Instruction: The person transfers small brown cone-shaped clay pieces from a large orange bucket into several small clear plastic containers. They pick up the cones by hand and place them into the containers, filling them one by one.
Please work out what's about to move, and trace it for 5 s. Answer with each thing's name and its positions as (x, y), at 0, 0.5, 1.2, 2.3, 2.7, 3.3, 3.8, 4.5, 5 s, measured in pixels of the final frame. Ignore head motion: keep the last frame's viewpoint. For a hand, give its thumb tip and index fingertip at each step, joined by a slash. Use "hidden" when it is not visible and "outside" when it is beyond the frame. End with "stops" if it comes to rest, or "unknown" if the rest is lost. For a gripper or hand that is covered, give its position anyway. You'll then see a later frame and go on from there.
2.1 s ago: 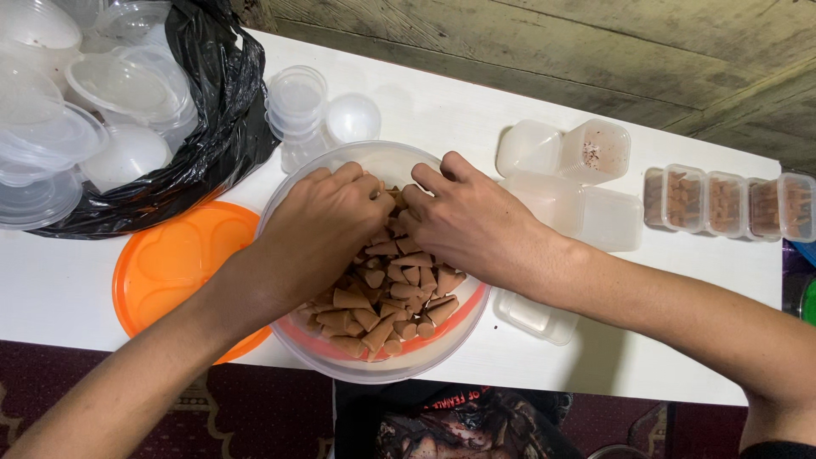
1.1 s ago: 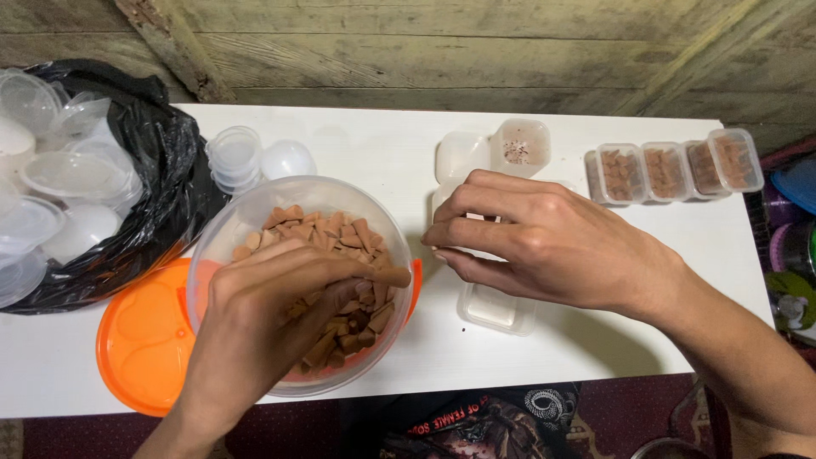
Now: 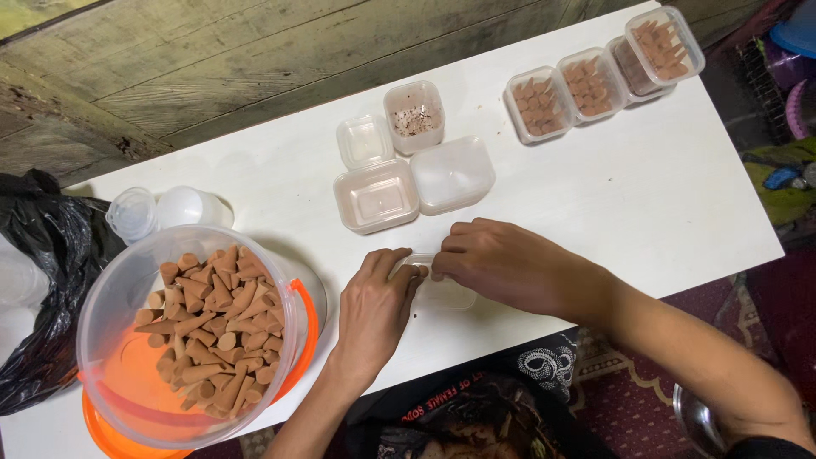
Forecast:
left hand: (417, 278)/(416, 276) (415, 271)/(414, 270) (415, 270)/(415, 263) (416, 273)/(419, 254) (426, 293)/(414, 241) (248, 431)/(237, 389) (195, 322)/(201, 339) (234, 310)/(245, 331) (161, 361)/(167, 373)
right hand: (447, 273)/(450, 277) (448, 268)/(440, 270) (435, 267)/(436, 268) (441, 263)/(437, 265) (437, 272)/(432, 269) (356, 269)/(349, 253) (269, 268)/(246, 283) (246, 266)/(255, 270) (259, 273)/(275, 273)

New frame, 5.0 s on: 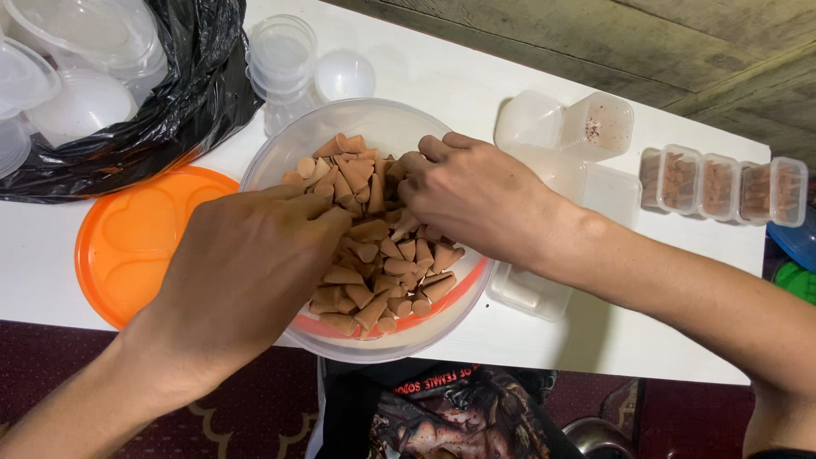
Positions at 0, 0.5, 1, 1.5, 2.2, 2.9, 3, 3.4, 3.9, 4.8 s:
brown clay cone: hidden (379, 208) (457, 216) (580, 264) (632, 305) hidden hidden hidden hidden hidden
brown clay cone: hidden (428, 182) (533, 230) (659, 296) (704, 312) hidden hidden hidden hidden hidden
left hand: (298, 236)/(312, 255) (342, 213)/(310, 232) (427, 221)/(443, 213) (548, 277)/(543, 267) (615, 305)/(625, 302) (511, 280)/(522, 276) (513, 279)/(526, 274) (529, 273)/(532, 268) (532, 269)/(528, 266) (531, 270)/(539, 257)
right hand: (425, 195)/(439, 204) (498, 197)/(447, 190) (575, 232)/(539, 224) (717, 316)/(659, 292) (754, 337)/(705, 319) (558, 290)/(554, 287) (553, 288)/(551, 286) (557, 282)/(552, 278) (552, 287)/(547, 279) (561, 274)/(559, 270)

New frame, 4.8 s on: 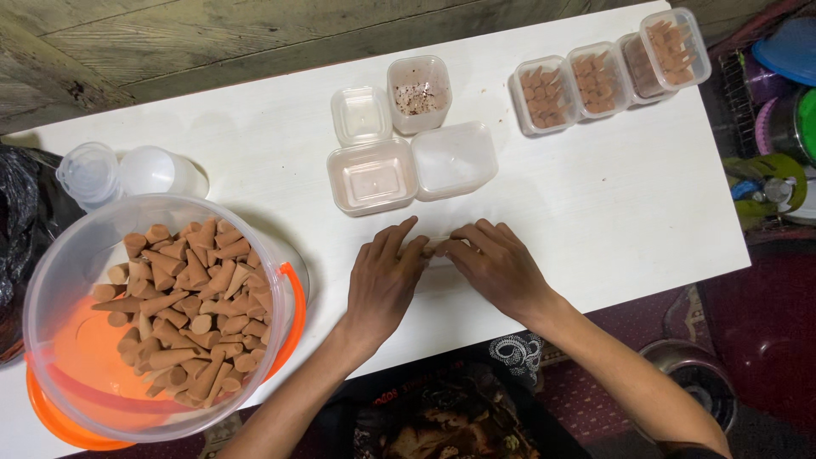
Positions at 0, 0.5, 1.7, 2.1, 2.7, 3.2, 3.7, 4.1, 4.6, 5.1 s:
left hand: (422, 259)/(423, 244) (416, 257)/(419, 252) (413, 253)/(413, 248) (412, 253)/(410, 247) (412, 253)/(414, 245) (413, 250)/(413, 245) (413, 248)/(415, 245) (413, 243)/(413, 242) (411, 246)/(408, 234) (399, 296)/(399, 266)
right hand: (450, 252)/(446, 249) (430, 258)/(431, 252) (436, 252)/(431, 249) (434, 252)/(433, 250) (433, 253)/(427, 248) (436, 250)/(430, 245) (437, 249)/(432, 244) (440, 248)/(437, 244) (437, 250)/(434, 239) (438, 252)/(431, 236)

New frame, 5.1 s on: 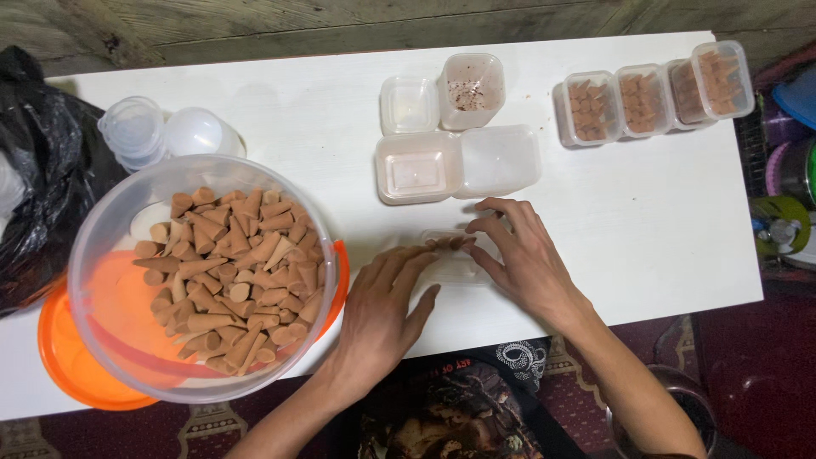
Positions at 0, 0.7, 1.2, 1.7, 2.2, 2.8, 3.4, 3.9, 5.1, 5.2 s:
light brown clay cone: hidden hidden hidden hidden hidden (206, 229) (197, 211) (198, 209) stops
left hand: (435, 287)/(440, 257) (373, 446)/(379, 432) (152, 351)/(152, 336) (126, 293)/(127, 266) (129, 254)/(138, 254) (198, 250)/(210, 217) (214, 264)/(229, 253) (211, 265)/(229, 262) (196, 255)/(204, 228) (188, 253)/(195, 219)
right hand: (473, 249)/(469, 232) (423, 252)/(425, 229) (284, 279)/(265, 286) (266, 253)/(286, 269) (264, 263)/(239, 239) (207, 229)/(186, 210) (208, 211)/(209, 191) (211, 209)/(212, 192) (215, 207)/(218, 188) (215, 207)/(218, 188)

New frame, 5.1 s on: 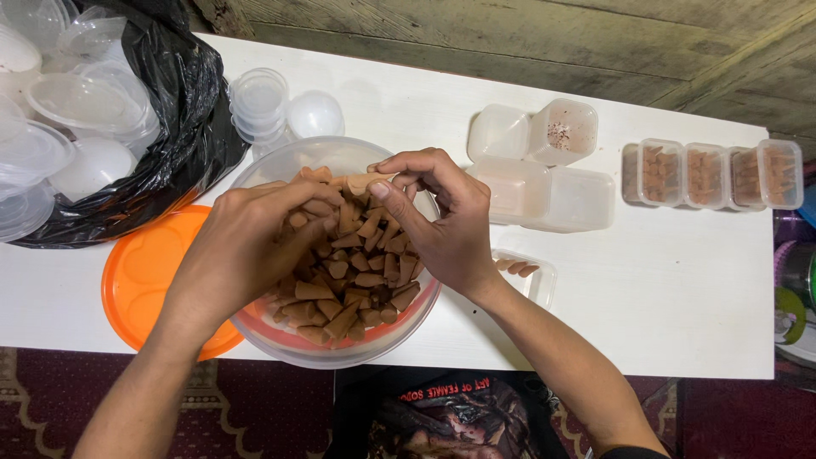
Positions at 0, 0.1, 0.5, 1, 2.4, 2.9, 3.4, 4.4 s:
light brown clay cone: (366, 182) (365, 183) (372, 174) (370, 172) (569, 270) hidden hidden hidden
brown clay cone: (318, 207) (317, 203) (311, 199) (314, 204) (531, 291) hidden hidden hidden
left hand: (328, 227)/(342, 203) (326, 223)/(343, 194) (320, 217)/(337, 182) (329, 228)/(336, 199) (529, 299)/(533, 295) (509, 277)/(515, 273) (510, 278)/(513, 271) (508, 312)/(504, 249)
right hand: (377, 187)/(384, 171) (377, 187)/(384, 171) (386, 180)/(395, 144) (383, 179)/(392, 144) (582, 278)/(590, 265) (530, 282)/(524, 280) (519, 281)/(513, 281) (496, 278)/(498, 276)

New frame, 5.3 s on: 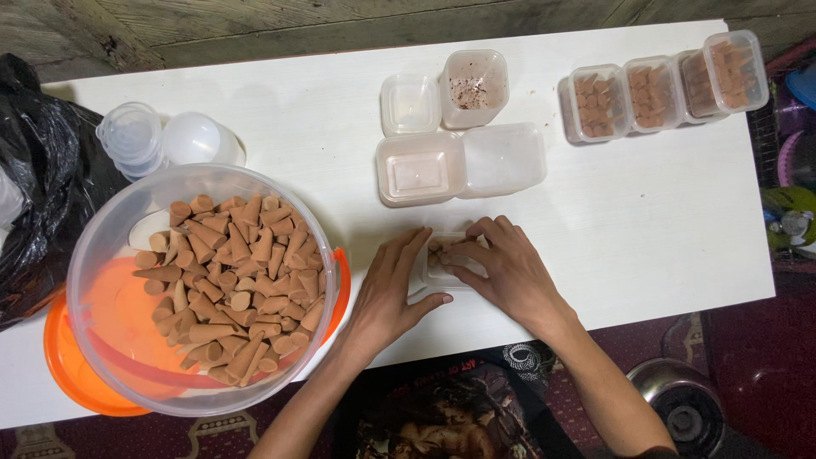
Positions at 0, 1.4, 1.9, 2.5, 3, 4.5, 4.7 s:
brown clay cone: hidden hidden hidden hidden (232, 277) (262, 261) (271, 262)
left hand: (449, 297)/(430, 230) (116, 318)/(112, 302) (97, 289)/(81, 272) (108, 263)/(144, 259) (130, 239)/(160, 261) (131, 286)/(144, 264) (140, 296)/(140, 273)
right hand: (450, 266)/(452, 254) (224, 255)/(221, 245) (243, 235)/(203, 232) (233, 257)/(248, 253) (237, 270)/(225, 259) (281, 268)/(259, 258) (292, 270)/(271, 259)

